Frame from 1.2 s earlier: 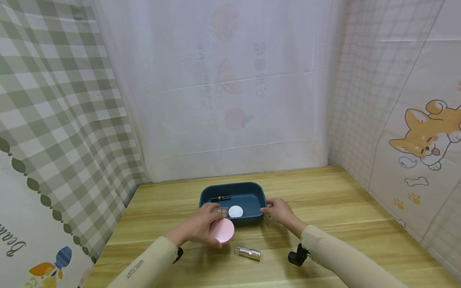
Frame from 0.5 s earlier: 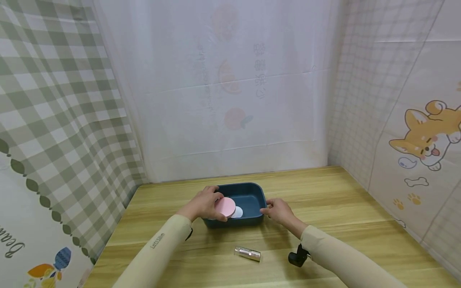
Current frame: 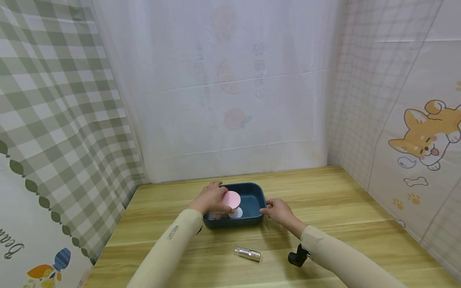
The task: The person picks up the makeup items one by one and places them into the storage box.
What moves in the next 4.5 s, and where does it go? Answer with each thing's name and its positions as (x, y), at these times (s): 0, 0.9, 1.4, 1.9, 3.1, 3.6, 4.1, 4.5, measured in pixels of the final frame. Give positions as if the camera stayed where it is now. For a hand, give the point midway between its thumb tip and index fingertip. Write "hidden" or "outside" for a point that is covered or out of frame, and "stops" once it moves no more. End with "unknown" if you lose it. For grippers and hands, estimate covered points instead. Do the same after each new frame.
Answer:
round pink compact: (231, 200) (240, 194) (244, 197) (243, 200) stops
left hand: (235, 205) (243, 198) (247, 200) (248, 201) (228, 198) (208, 206) (204, 213) (205, 213)
right hand: (268, 209) (267, 209) (267, 209) (268, 209) (268, 209) (268, 209) (267, 211) (261, 238)

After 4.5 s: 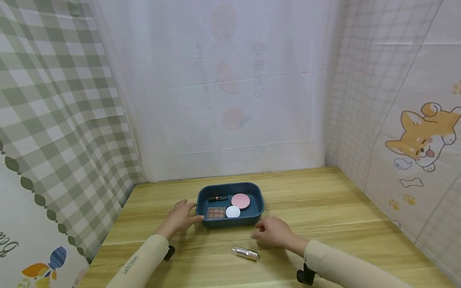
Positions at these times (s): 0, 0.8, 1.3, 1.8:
silver lipstick tube: (246, 253) (244, 228) (252, 208) (249, 212)
right hand: (258, 237) (251, 232) (259, 211) (257, 214)

